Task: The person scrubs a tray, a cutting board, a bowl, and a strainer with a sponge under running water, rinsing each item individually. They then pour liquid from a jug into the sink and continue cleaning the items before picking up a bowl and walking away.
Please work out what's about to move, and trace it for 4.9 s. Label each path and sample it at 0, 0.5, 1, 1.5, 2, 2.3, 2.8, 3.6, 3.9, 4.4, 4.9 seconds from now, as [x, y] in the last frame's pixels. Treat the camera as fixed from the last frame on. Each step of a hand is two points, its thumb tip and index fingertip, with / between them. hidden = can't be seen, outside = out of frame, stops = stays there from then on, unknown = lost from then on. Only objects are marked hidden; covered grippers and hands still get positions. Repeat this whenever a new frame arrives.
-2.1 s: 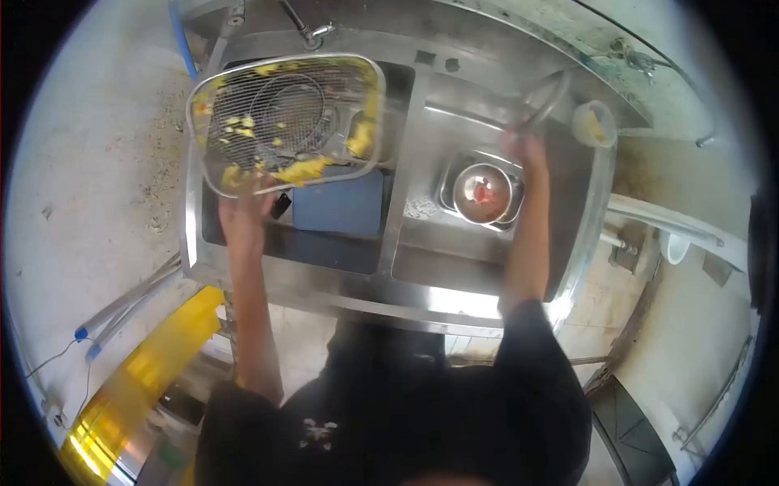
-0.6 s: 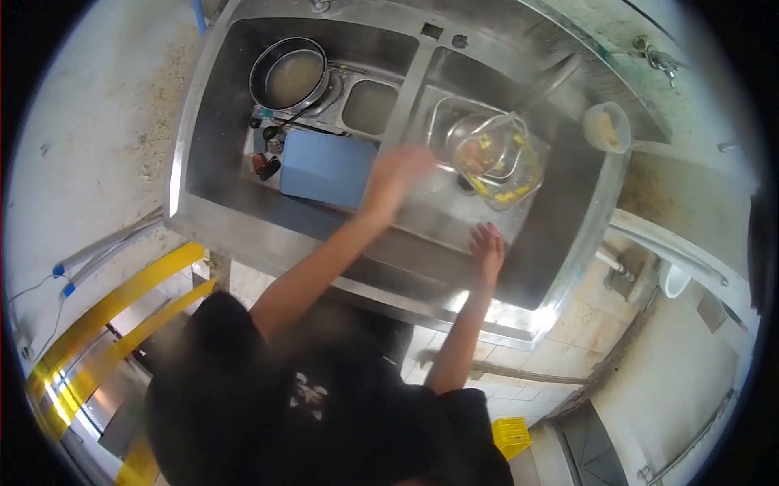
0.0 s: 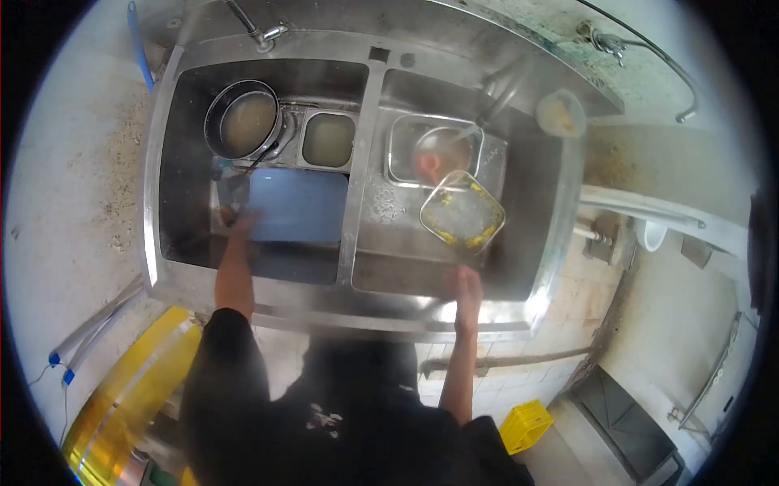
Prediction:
blue cutting board: [297, 207] [230, 178] [461, 212] [455, 235] stops
yellow sponge: [561, 117] [561, 117] [561, 117] [561, 117] [551, 115] [416, 131] [394, 104] [428, 128] [413, 117] [488, 171] [611, 305]
blue detergent jug: hidden hidden [528, 261] [528, 261] [528, 261] [528, 261] [523, 258] [520, 340] [525, 371] [581, 399] [590, 375]
left hand: [260, 209]/[250, 207] [188, 214]/[182, 202] [420, 197]/[417, 194] [582, 139]/[582, 131] [544, 125]/[534, 113] [419, 109]/[414, 115] [395, 105]/[388, 87] [422, 123]/[424, 114] [409, 98]/[408, 105] [492, 174]/[492, 171] [614, 308]/[625, 300]
right hand: [464, 273]/[459, 267] [476, 288]/[472, 280] [533, 350]/[529, 341] [531, 295]/[527, 293] [523, 280]/[521, 279] [509, 272]/[513, 279] [518, 265]/[513, 272] [525, 348]/[520, 353] [534, 379]/[530, 379] [601, 402]/[606, 396] [620, 340]/[628, 318]

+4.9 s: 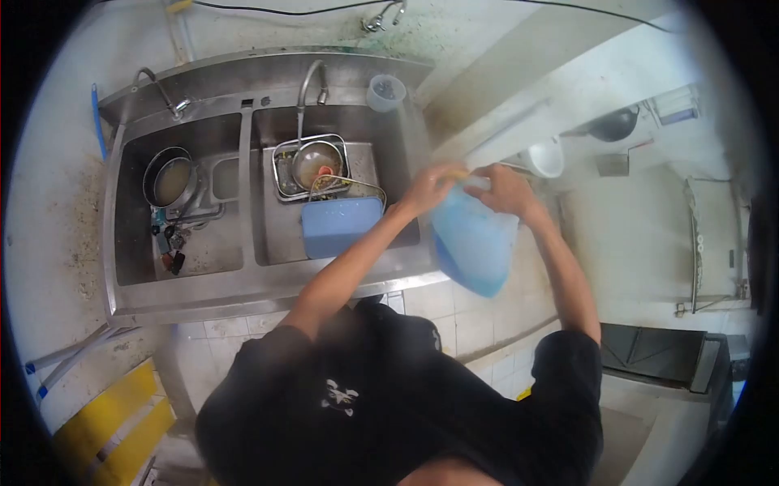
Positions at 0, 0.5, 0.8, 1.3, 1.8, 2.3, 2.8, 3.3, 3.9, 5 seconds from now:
blue cutting board: [341, 226] [341, 226] [341, 226] [341, 226] [341, 226] [341, 226] [341, 226] [346, 223] [315, 168] [304, 182]
yellow sponge: [453, 174] [368, 130] [350, 123] [372, 144] [302, 145] [310, 224] [342, 223] [363, 221] [393, 214] [348, 182]
blue detergent jug: [475, 237] [445, 185] [418, 184] [456, 204] [495, 240] [449, 245] [447, 238] stops
left hand: [454, 172]/[462, 162] [372, 132]/[378, 133] [352, 125]/[358, 125] [352, 131]/[372, 125] [287, 139]/[300, 134] [307, 211]/[308, 212] [344, 213]/[343, 215] [323, 205]/[316, 204] [304, 138]/[295, 141] [276, 168]/[269, 174]
right hand: [473, 187]/[476, 172] [380, 137]/[403, 130] [371, 141]/[390, 134] [478, 177]/[482, 167] [509, 231]/[510, 240] [454, 252]/[455, 257] [469, 225]/[468, 225] [379, 214]/[373, 213] [407, 204]/[394, 200] [361, 172]/[350, 168]

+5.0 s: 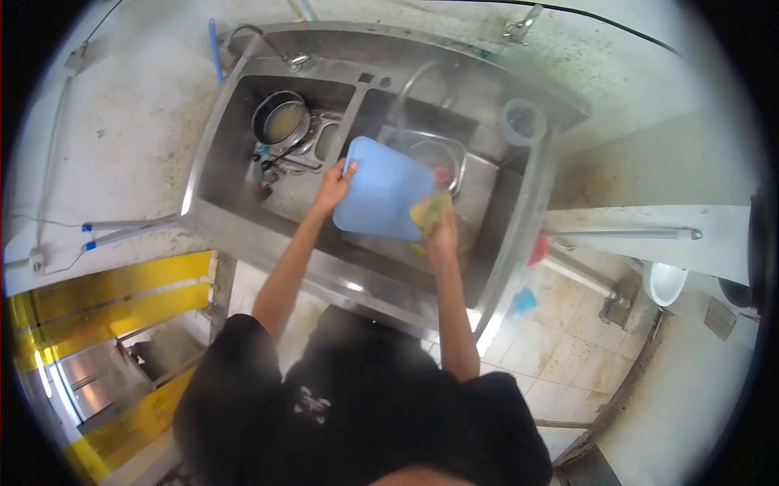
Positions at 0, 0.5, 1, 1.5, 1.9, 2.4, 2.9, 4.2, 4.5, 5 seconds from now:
blue cutting board: [385, 190] [357, 202] [356, 209] [357, 197] [351, 199] [336, 202] [334, 202] [409, 220] [402, 219] [379, 208]
yellow sponge: [430, 211] [389, 200] [345, 188] [339, 208] [346, 216] [392, 210] [435, 205] [389, 190] [378, 190] [362, 214]
left hand: [356, 166]/[352, 167] [303, 187]/[313, 179] [301, 187]/[315, 180] [296, 185]/[309, 175] [297, 188]/[307, 178] [288, 190]/[295, 182] [268, 206]/[254, 190] [376, 207]/[379, 208] [355, 203]/[359, 211] [334, 199]/[339, 207]
right hand: [446, 208]/[439, 197] [312, 223]/[311, 199] [337, 196]/[340, 195] [341, 215]/[342, 210] [336, 212]/[332, 207] [384, 191]/[386, 181] [431, 210]/[430, 202] [400, 216]/[401, 192] [380, 206]/[379, 193] [364, 228]/[367, 223]

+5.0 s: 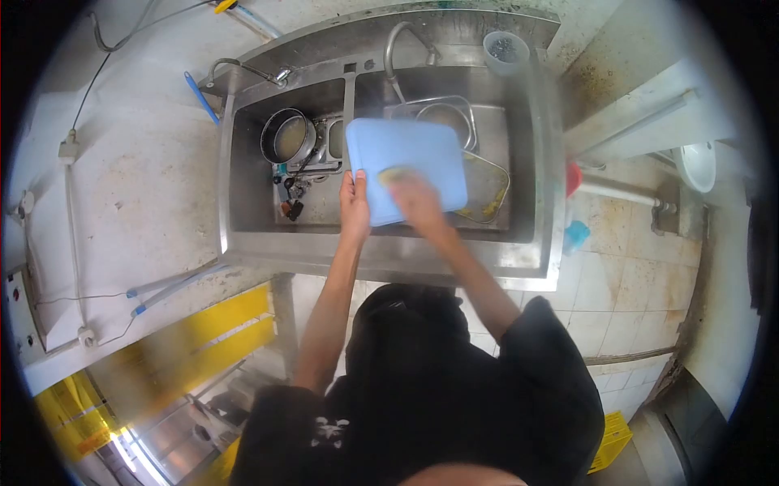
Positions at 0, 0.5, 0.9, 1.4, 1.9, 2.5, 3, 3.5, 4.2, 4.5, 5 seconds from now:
blue cutting board: [407, 170] [386, 180] [362, 192] [261, 187] [287, 215] [342, 220] stops
yellow sponge: [392, 177] [395, 184] [397, 189] [400, 195] [428, 263] [478, 210] [505, 189] [519, 196] [518, 186] [521, 179] [540, 191]
rectangular steel tray: [432, 119] [432, 119] [432, 119] [432, 119] [432, 119] [432, 119] [435, 138] [425, 118] [414, 129] [429, 153] [455, 121]
round steel bowl: [443, 123] [443, 123] [443, 123] [443, 123] [443, 123] [443, 123] [443, 123] [464, 127] [491, 131] stops
left hand: [360, 173]/[368, 179] [338, 179]/[347, 178] [311, 198]/[320, 204] [255, 207]/[253, 208] [301, 249]/[301, 240] [396, 231]/[386, 230] [399, 160]/[388, 158] [403, 138]/[396, 134] [388, 110]/[378, 117] [380, 132]/[378, 139] [407, 107]/[403, 110]
right hand: [398, 189]/[399, 184] [439, 177]/[439, 174] [410, 175]/[411, 174] [398, 190]/[399, 192] [437, 255]/[435, 256] [489, 203]/[488, 205] [513, 182]/[512, 185] [528, 187]/[525, 188] [532, 176]/[522, 173] [534, 168]/[527, 166] [551, 183]/[546, 175]

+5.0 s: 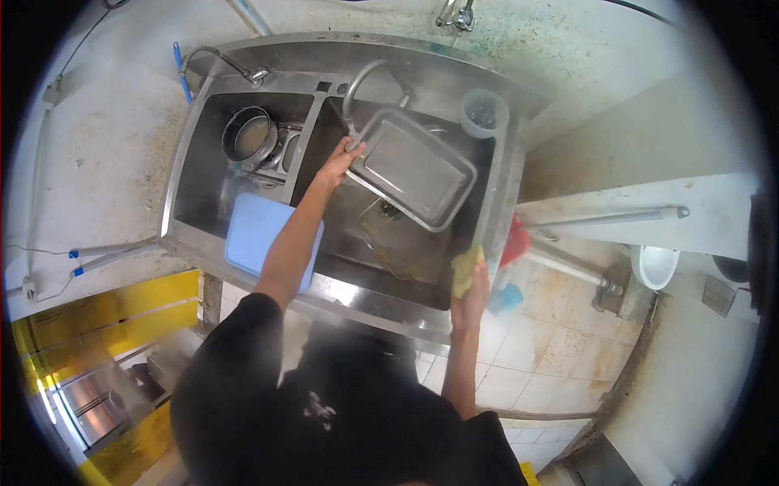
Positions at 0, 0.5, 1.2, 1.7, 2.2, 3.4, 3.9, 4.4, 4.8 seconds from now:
yellow sponge: [465, 270] hidden hidden hidden [379, 167] [371, 200] [398, 184] [356, 243] [374, 246]
rectangular steel tray: [410, 168] [395, 211] [393, 212] [388, 208] [409, 223] [369, 210] [367, 210] [378, 215] [372, 229]
left hand: [362, 145]/[359, 145] [350, 197]/[352, 186] [345, 204]/[345, 194] [347, 217]/[354, 187] [357, 216]/[351, 200] [325, 224]/[323, 196] [324, 229]/[326, 203] [335, 235]/[335, 197] [329, 250]/[321, 216]
right hand: [479, 266]/[477, 255] [350, 207]/[347, 205] [349, 235]/[347, 229] [367, 226]/[368, 223] [375, 170]/[386, 166] [364, 207]/[365, 202] [396, 199]/[393, 199] [356, 249]/[359, 241] [400, 216]/[407, 209]

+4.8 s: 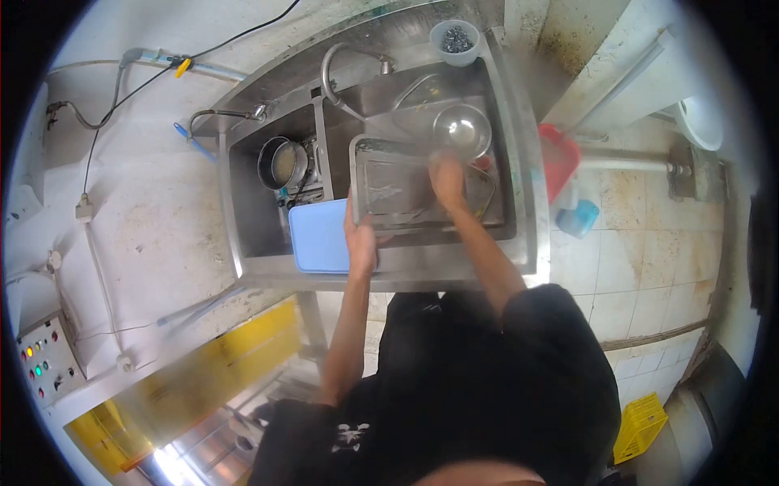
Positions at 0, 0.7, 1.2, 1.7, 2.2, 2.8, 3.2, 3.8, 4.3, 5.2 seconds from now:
wire mesh rack with yellow food scraps: [477, 194] [477, 194] [477, 194] [477, 194] [477, 194] [477, 194] [477, 194] [456, 189] [377, 130] [370, 130]
yellow sponge: [415, 201] [447, 187] [438, 150] [428, 116] [358, 193] [393, 224] [407, 236] [467, 214] [488, 195] [509, 196]
rectangular steel tray: [404, 185] [400, 176] [435, 155] [407, 174] [396, 174] [290, 232] [324, 245] [330, 239] stops
left hand: [371, 217]/[353, 192] [419, 169]/[402, 155] [365, 111]/[384, 137] [340, 156]/[363, 155] [312, 171]/[335, 166] [294, 213]/[290, 210] [374, 221]/[362, 214] [419, 173]/[414, 171] [379, 135]/[381, 127] [350, 134]/[334, 141]
right hand: [432, 167]/[435, 157] [424, 201]/[437, 192] [407, 160]/[404, 126] [436, 128]/[424, 109] [374, 207]/[359, 184] [320, 215]/[319, 202] [405, 215]/[404, 213] [474, 197]/[467, 199] [494, 180]/[486, 182] [517, 179]/[510, 178]

